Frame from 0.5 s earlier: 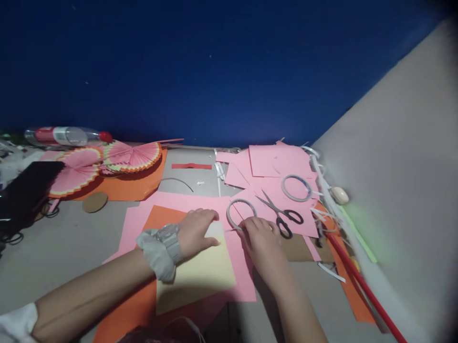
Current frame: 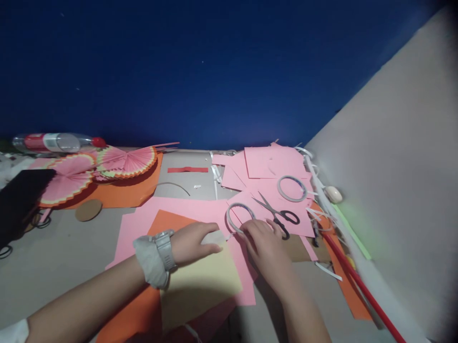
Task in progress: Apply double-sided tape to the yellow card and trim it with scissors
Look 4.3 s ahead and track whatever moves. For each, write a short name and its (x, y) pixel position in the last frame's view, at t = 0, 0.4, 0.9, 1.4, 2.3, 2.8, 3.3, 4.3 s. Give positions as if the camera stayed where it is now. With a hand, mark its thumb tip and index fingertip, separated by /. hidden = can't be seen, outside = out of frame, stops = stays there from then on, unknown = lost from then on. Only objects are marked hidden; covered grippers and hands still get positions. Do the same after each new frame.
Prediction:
roll of double-sided tape: (240, 219) (229, 219) stops
black-handled scissors: (275, 213) (275, 213) (285, 229) (280, 274) (252, 286) (238, 267) stops
right hand: (240, 232)/(240, 233) (283, 222)/(287, 215) (293, 241)/(297, 240) (279, 291)/(280, 284) (253, 301)/(253, 308) (237, 276)/(237, 288) (233, 272)/(232, 283) (232, 278)/(224, 272)

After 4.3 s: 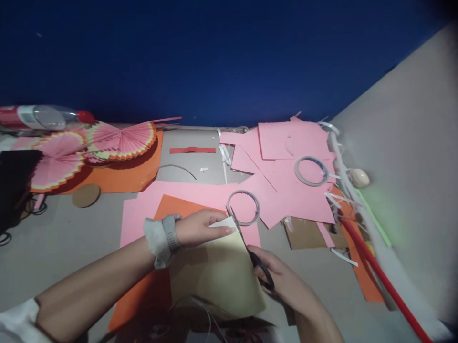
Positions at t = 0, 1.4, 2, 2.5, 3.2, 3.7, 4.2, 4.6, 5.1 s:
yellow card: (212, 269) (210, 270) (210, 271) (209, 270) (209, 271) (211, 280) (172, 264) (172, 259) (172, 259)
roll of double-sided tape: (243, 207) (243, 207) (243, 207) (243, 207) (243, 207) (243, 207) (243, 207) (237, 210) (225, 217)
black-handled scissors: (250, 254) (249, 255) (248, 254) (247, 254) (247, 253) (258, 254) (271, 250) (259, 271) (305, 207)
left hand: (235, 230)/(222, 234) (234, 228)/(224, 235) (234, 227)/(231, 236) (233, 227)/(229, 236) (233, 226)/(231, 237) (232, 239)/(226, 243) (220, 217)/(213, 200) (236, 225)/(234, 224) (232, 217)/(231, 205)
right hand: (246, 268)/(236, 261) (245, 264)/(250, 271) (243, 263)/(248, 272) (242, 262)/(248, 272) (240, 261)/(247, 273) (273, 268)/(248, 278) (296, 265)/(256, 278) (298, 303)/(248, 300) (304, 217)/(308, 209)

